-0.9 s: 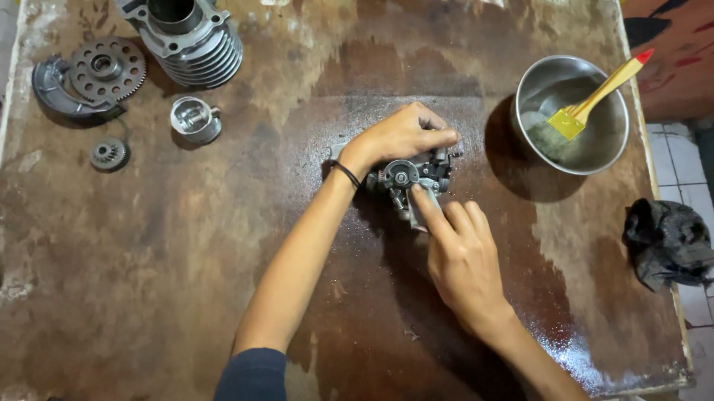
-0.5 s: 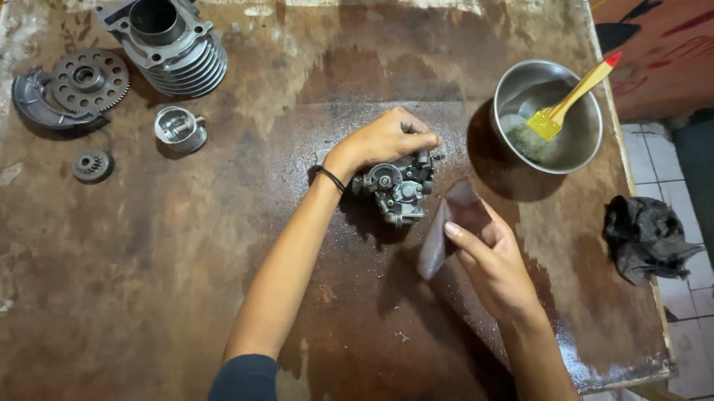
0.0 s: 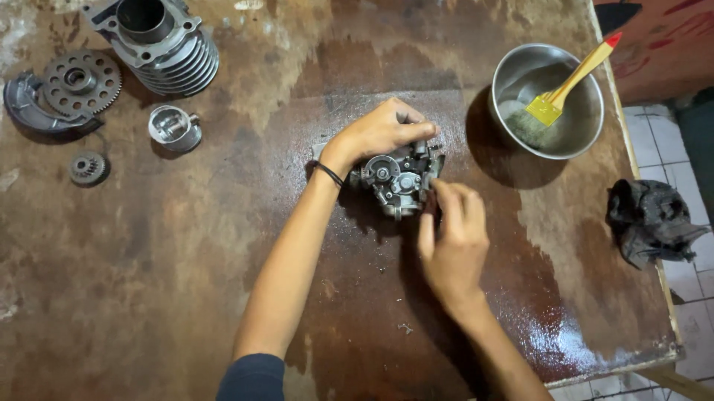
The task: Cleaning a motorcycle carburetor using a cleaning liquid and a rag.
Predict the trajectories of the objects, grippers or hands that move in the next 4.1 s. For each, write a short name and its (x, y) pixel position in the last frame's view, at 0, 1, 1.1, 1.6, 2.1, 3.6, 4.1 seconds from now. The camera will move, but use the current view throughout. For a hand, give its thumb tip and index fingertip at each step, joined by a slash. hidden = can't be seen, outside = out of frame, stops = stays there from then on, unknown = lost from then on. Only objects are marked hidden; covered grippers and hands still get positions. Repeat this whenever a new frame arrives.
folded gray sandpaper piece: (433, 192) (418, 207) (416, 204) (447, 187) (439, 195) (426, 206) (430, 209)
right hand: (432, 216)/(440, 181) (405, 229)/(413, 215) (417, 231)/(424, 219) (427, 206)/(435, 197) (416, 236)/(427, 205) (423, 231)/(419, 208) (430, 241)/(423, 213)

